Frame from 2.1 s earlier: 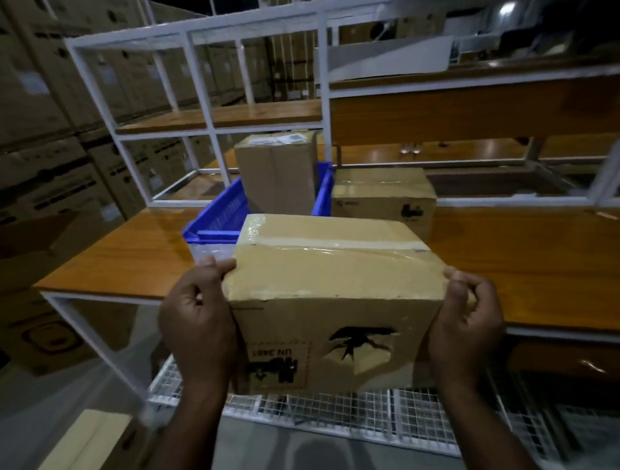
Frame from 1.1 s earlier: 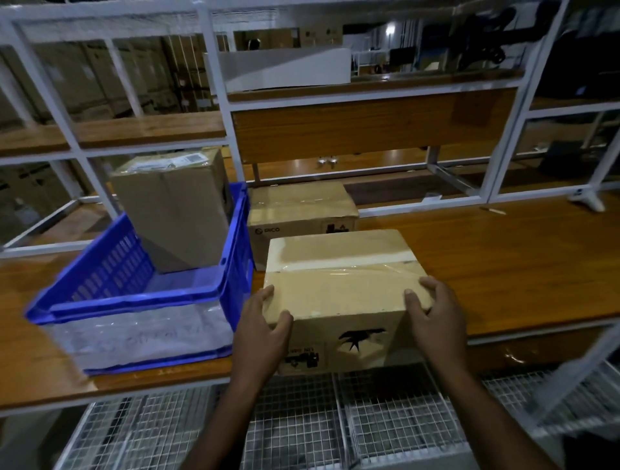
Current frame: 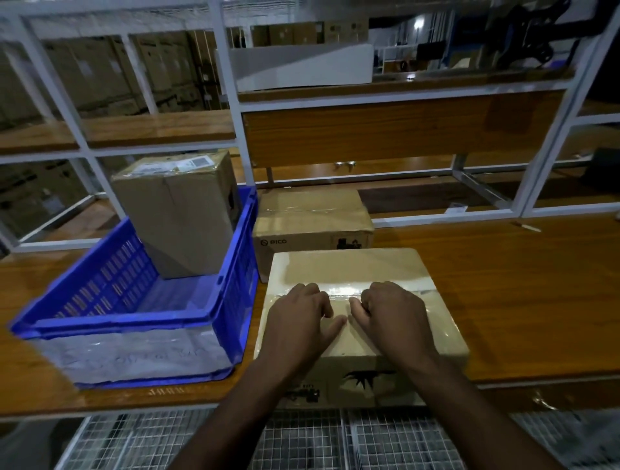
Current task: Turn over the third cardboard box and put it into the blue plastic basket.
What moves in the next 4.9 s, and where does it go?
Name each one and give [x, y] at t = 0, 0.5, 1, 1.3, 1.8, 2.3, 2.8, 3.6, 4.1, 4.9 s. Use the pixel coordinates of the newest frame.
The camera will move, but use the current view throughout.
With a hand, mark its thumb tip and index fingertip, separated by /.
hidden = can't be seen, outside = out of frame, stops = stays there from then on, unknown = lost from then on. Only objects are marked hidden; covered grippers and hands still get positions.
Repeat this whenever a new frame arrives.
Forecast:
cardboard box with torn hole: [356, 325] [358, 324] [358, 326] [353, 325] [356, 290] [359, 295] [356, 293] [355, 291] [357, 290] [353, 312]
left hand: [344, 314]/[329, 317] [336, 288]/[332, 275] [328, 286]/[297, 260] [309, 281]/[274, 270] [295, 272]/[240, 247] [336, 273]/[311, 241] [345, 251]/[337, 255] [318, 245]/[302, 223] [311, 248]/[257, 225] [311, 320]/[277, 317]
right hand: [351, 296]/[360, 307] [338, 289]/[343, 276] [356, 282]/[364, 264] [387, 279]/[418, 263] [410, 283]/[480, 232] [373, 281]/[397, 238] [351, 254]/[353, 257] [369, 236]/[376, 233] [384, 232]/[422, 207] [409, 303]/[436, 299]

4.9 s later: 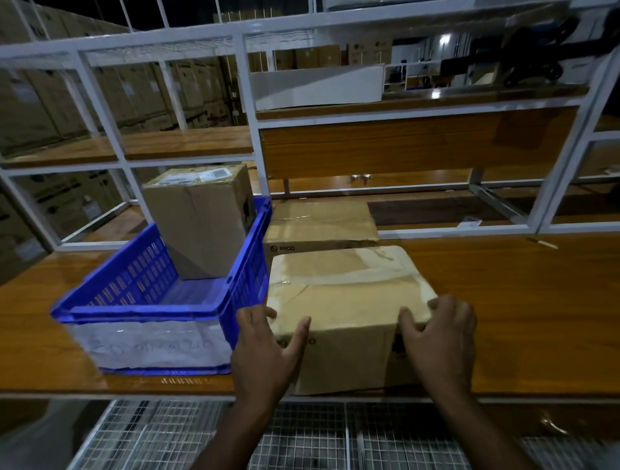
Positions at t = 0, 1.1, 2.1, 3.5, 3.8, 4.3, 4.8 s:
cardboard box with torn hole: [347, 315] [353, 316] [347, 314] [348, 298] [347, 298] [345, 298] [374, 283]
left hand: [306, 319]/[276, 315] [334, 296]/[328, 274] [302, 285]/[262, 260] [346, 263]/[329, 257] [345, 265]/[331, 243] [304, 259]/[278, 241] [301, 263]/[294, 273]
right hand: [402, 310]/[429, 307] [337, 289]/[339, 270] [386, 270]/[418, 251] [357, 244]/[367, 245] [346, 254]/[357, 252] [408, 255]/[425, 261] [400, 187]/[415, 174]

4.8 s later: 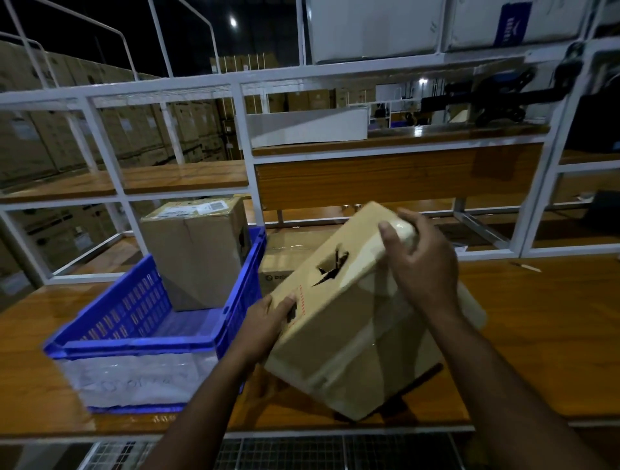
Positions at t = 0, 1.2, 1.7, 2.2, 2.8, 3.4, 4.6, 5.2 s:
cardboard box with torn hole: [366, 310] [335, 308] [332, 306] [331, 306] [333, 309] [331, 305] [328, 320] [322, 314]
left hand: [296, 292]/[290, 302] [310, 276]/[300, 248] [317, 269]/[304, 261] [315, 264]/[299, 252] [287, 323]/[271, 302] [298, 364]/[279, 339] [259, 291]/[246, 258] [313, 293]/[298, 260]
right hand: [386, 221]/[399, 208] [333, 274]/[341, 254] [337, 266]/[352, 258] [351, 251]/[361, 248] [371, 321]/[383, 313] [381, 346]/[389, 319] [384, 274]/[378, 254] [319, 291]/[338, 258]

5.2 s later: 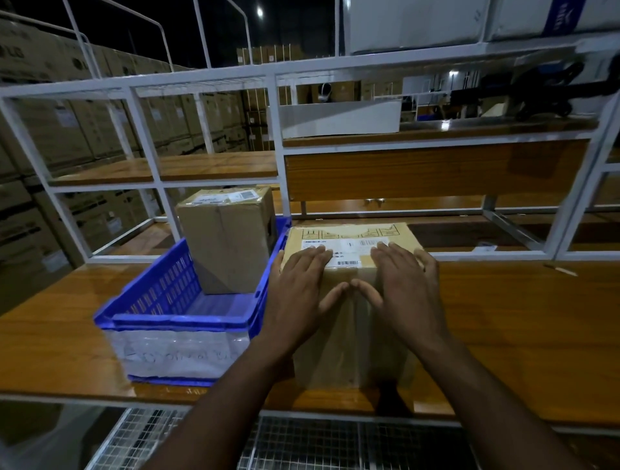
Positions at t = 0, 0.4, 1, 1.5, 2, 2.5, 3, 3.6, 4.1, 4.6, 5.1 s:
cardboard box with torn hole: [354, 302] [353, 302] [355, 303] [361, 307] [282, 200] [146, 196] [178, 234] [195, 252] [208, 265] [208, 263] [197, 261]
left hand: [347, 281]/[331, 250] [343, 281]/[324, 249] [313, 303]/[278, 267] [309, 294]/[299, 281] [190, 200]/[200, 193] [49, 190]/[71, 187] [85, 201]/[129, 208] [162, 264]/[146, 239] [172, 275]/[162, 252] [176, 272]/[154, 240] [182, 246]/[174, 217]
right hand: [351, 280]/[370, 249] [355, 280]/[373, 247] [390, 306]/[414, 283] [403, 301]/[424, 277] [347, 206]/[370, 163] [202, 205]/[227, 159] [213, 245]/[227, 209] [220, 265]/[225, 241] [245, 274]/[257, 262] [232, 276]/[262, 246] [208, 251]/[219, 214]

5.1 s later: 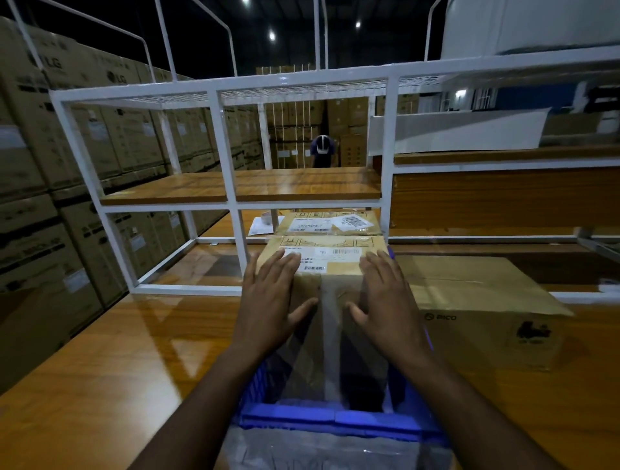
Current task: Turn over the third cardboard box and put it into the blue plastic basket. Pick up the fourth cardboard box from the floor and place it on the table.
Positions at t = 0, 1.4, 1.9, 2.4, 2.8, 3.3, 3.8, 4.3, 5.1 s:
left hand: [318, 296]/[298, 254] outside unknown
right hand: [346, 302]/[363, 252] outside outside outside outside outside outside outside outside

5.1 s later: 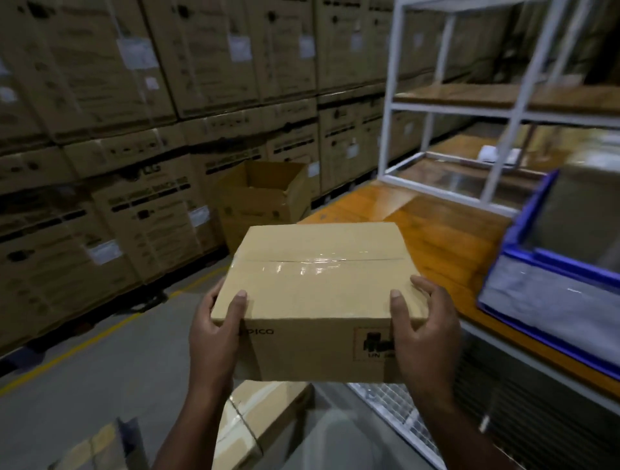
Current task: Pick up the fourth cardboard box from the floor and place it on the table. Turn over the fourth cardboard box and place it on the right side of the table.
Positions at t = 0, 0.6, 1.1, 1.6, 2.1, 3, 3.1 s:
intact PICO cardboard box: [322, 296] outside outside outside outside outside outside
left hand: [238, 291]/[225, 276] outside/[564, 359] outside outside outside outside outside
right hand: [400, 289]/[413, 277] outside unknown

